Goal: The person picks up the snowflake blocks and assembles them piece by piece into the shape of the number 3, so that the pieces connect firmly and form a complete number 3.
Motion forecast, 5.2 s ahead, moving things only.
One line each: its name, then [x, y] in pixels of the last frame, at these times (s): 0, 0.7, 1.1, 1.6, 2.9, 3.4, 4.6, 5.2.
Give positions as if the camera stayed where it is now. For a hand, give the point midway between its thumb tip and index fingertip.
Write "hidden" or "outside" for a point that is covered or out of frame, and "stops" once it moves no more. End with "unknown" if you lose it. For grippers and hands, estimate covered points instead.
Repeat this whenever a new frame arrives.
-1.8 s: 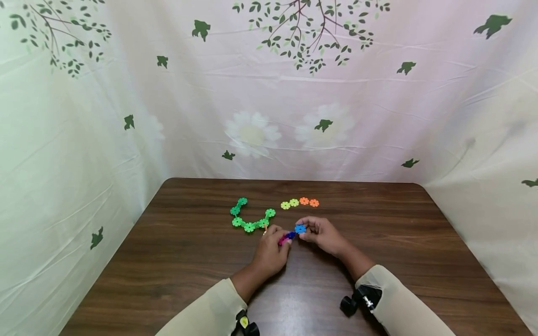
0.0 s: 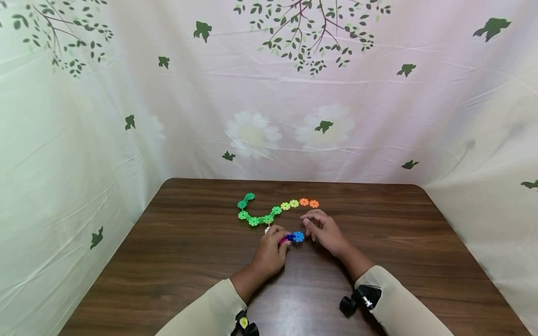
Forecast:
orange snowflake block: [314, 203] [314, 203] [314, 203] [314, 203] [314, 208] [311, 216] [303, 231] [303, 234]
right hand: [307, 222] [313, 214] [317, 209] [318, 205] [319, 208] [316, 218] [308, 235] [307, 238]

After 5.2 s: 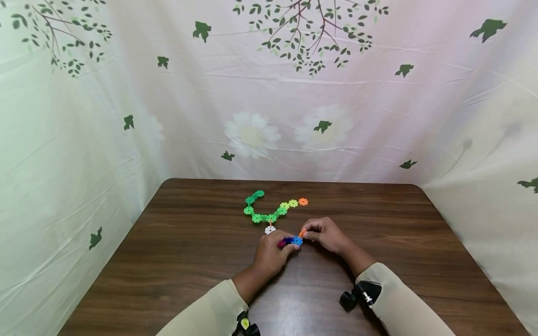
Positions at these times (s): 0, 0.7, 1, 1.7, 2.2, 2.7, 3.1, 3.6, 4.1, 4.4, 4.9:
light blue snowflake block: [297, 241] [294, 239] [293, 241] [290, 246] stops
orange snowflake block: [303, 233] [301, 234] [301, 237] [299, 242] stops
right hand: [307, 237] [305, 238] [306, 242] [307, 241] [308, 228] [311, 212] [310, 207] [309, 203] [307, 203] [307, 202] [309, 206]

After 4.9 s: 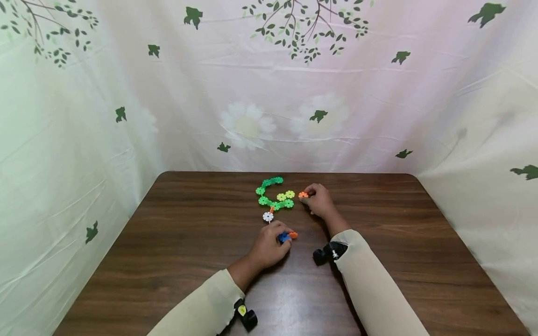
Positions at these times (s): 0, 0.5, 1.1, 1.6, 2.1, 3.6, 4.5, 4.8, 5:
orange snowflake block: [303, 195] [307, 195] [307, 207] [305, 220] [302, 226] [297, 233] stops
right hand: [306, 197] [308, 193] [310, 207] [307, 221] [304, 229] [303, 231] [306, 216] [306, 205] [306, 201]

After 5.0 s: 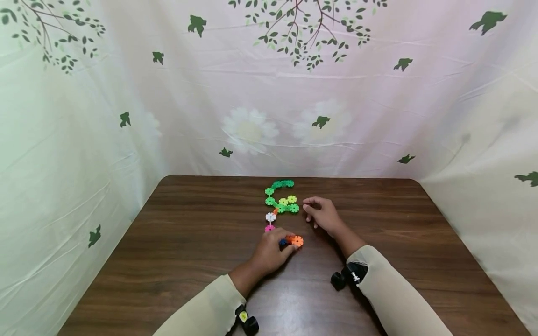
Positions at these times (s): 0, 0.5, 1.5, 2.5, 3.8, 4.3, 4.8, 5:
yellow snowflake block: [292, 199] [292, 199] [292, 199] [297, 198] [308, 216] [310, 224] [307, 233] [307, 235]
right hand: [308, 206] [303, 198] [298, 199] [302, 200] [313, 217] [315, 229] [312, 236] [312, 237]

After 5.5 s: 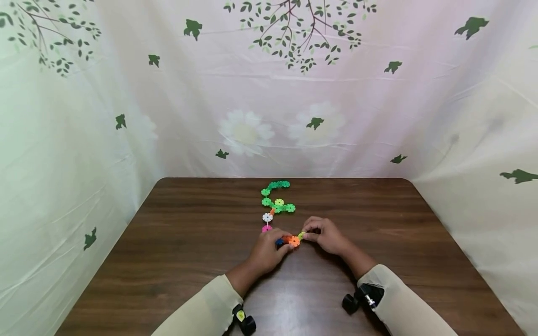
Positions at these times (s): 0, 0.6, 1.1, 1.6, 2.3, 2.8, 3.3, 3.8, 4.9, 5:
orange snowflake block: [294, 242] [293, 242] [293, 241] [285, 243] stops
yellow snowflake block: [302, 235] [301, 237] [299, 236] [292, 239] stops
right hand: [305, 239] [305, 239] [303, 239] [299, 239] [302, 209] [296, 203] [290, 199] stops

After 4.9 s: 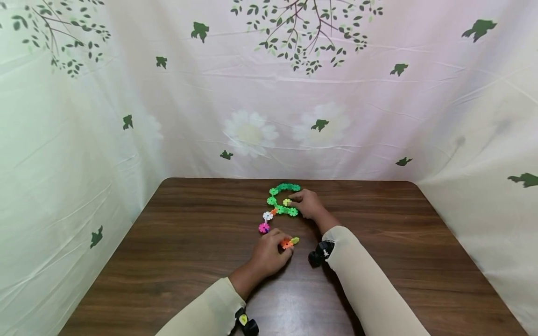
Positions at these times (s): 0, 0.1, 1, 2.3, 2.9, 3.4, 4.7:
yellow snowflake block: [288, 202] [288, 201] [304, 201] [304, 233] [303, 235] stops
left hand: [296, 247] [296, 247] [297, 246] [297, 244] [299, 246] [299, 246] [278, 224]
right hand: [292, 202] [292, 202] [306, 198] [306, 235] [305, 239] [305, 240] [308, 235]

